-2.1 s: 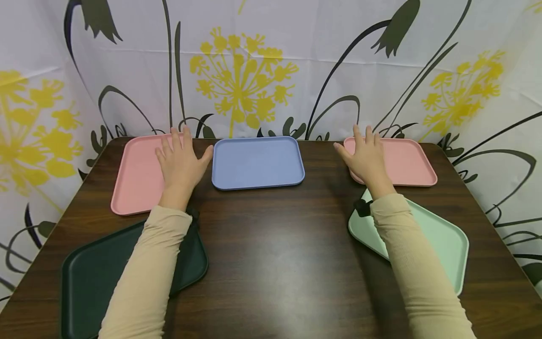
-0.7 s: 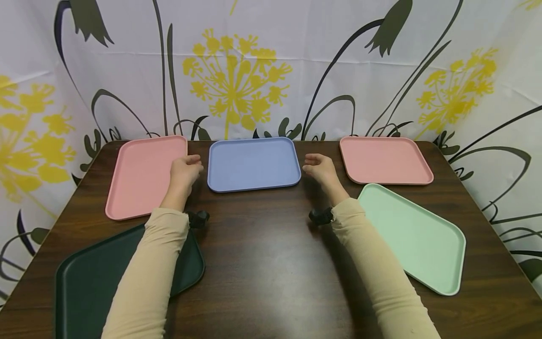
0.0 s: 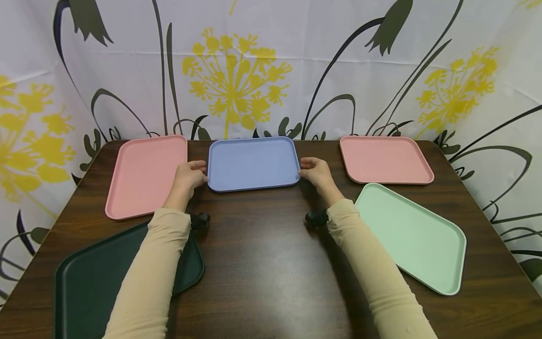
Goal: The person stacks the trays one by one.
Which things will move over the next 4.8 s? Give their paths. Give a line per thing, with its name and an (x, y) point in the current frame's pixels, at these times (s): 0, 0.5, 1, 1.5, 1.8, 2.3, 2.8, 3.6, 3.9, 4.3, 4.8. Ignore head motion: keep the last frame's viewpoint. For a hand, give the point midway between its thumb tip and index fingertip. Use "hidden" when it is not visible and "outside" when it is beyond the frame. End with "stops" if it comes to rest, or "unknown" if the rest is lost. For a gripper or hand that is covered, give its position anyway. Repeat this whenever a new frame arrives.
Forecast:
blue tray: (254, 164) (254, 163) (255, 164) (255, 166) (255, 165) (256, 165) (259, 163) (262, 161) (263, 162) (266, 164) (271, 167)
left hand: (197, 171) (199, 173) (201, 173) (202, 175) (201, 175) (202, 174) (205, 172) (206, 169) (207, 166) (209, 167) (215, 169)
right hand: (289, 167) (289, 167) (288, 168) (290, 170) (290, 171) (291, 170) (294, 168) (298, 164) (299, 163) (303, 163) (308, 167)

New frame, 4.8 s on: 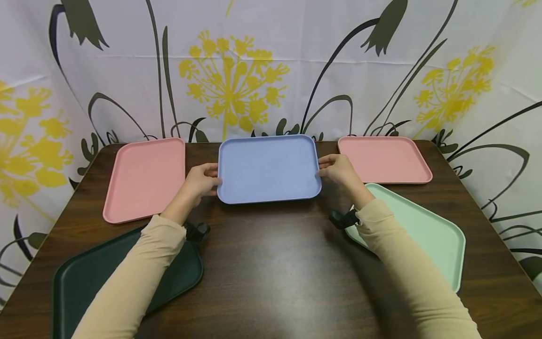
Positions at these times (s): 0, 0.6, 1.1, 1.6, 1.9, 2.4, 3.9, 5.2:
blue tray: (269, 169) (273, 175) (273, 181) (273, 186) (274, 189) (274, 191) stops
left hand: (213, 171) (215, 178) (216, 183) (217, 188) (218, 191) (219, 193) (218, 195) (219, 198)
right hand: (306, 168) (310, 176) (310, 181) (310, 185) (311, 188) (310, 191) stops

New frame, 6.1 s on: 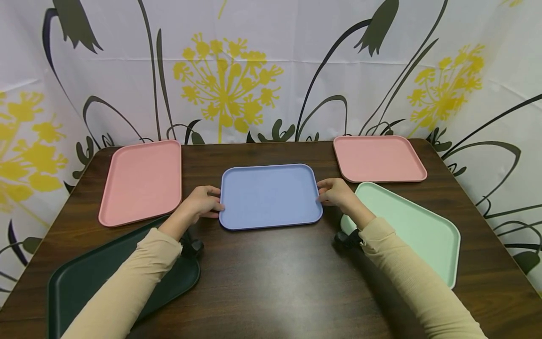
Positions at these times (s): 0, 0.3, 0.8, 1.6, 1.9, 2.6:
right hand: (306, 193) (305, 193) (305, 193) (310, 189) (313, 186) (352, 173)

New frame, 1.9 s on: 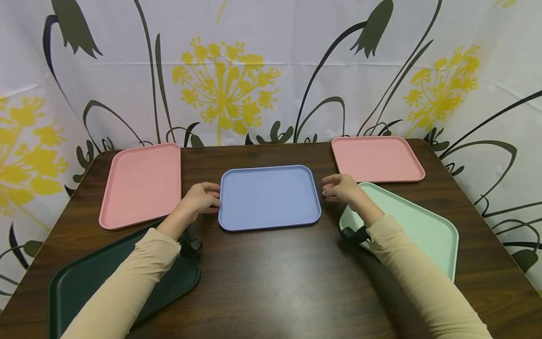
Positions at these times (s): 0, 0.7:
right hand: (312, 187) (350, 174)

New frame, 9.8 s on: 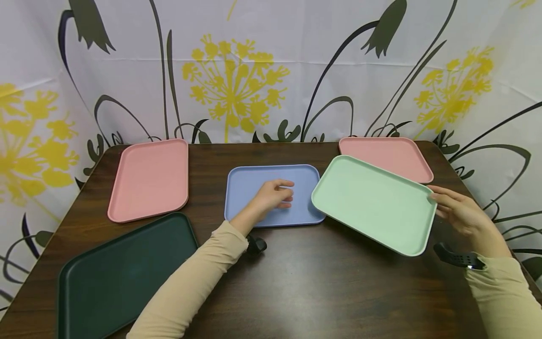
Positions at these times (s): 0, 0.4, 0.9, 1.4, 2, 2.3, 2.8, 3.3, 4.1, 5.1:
mint green tray: (374, 203) (365, 203) (358, 203) (355, 203) (349, 203) (346, 201) (343, 198) (338, 191) (330, 182) (326, 182)
left hand: (283, 188) (288, 190) (292, 190) (289, 193) (284, 194) (282, 193) (280, 190) (276, 188) (270, 183) (264, 184)
right hand: (416, 192) (406, 192) (397, 191) (393, 190) (387, 189) (383, 189) (380, 188) (372, 185) (366, 184) (361, 183)

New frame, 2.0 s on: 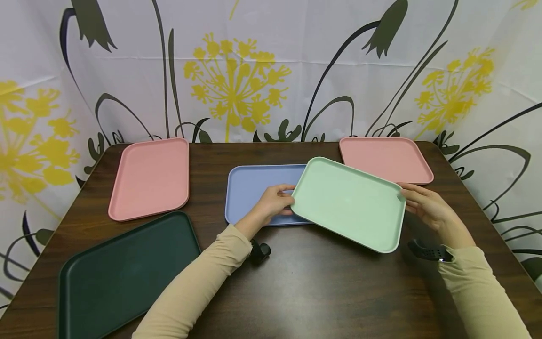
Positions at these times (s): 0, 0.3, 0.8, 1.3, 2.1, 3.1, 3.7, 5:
mint green tray: (349, 202) (347, 201) (344, 198) (338, 191) (331, 182) (326, 182) (322, 184) (308, 188)
left hand: (285, 193) (283, 192) (281, 190) (276, 187) (271, 183) (265, 184) (262, 178) (248, 178)
right hand: (387, 189) (383, 188) (380, 188) (373, 185) (367, 184) (362, 183) (358, 183) (346, 183)

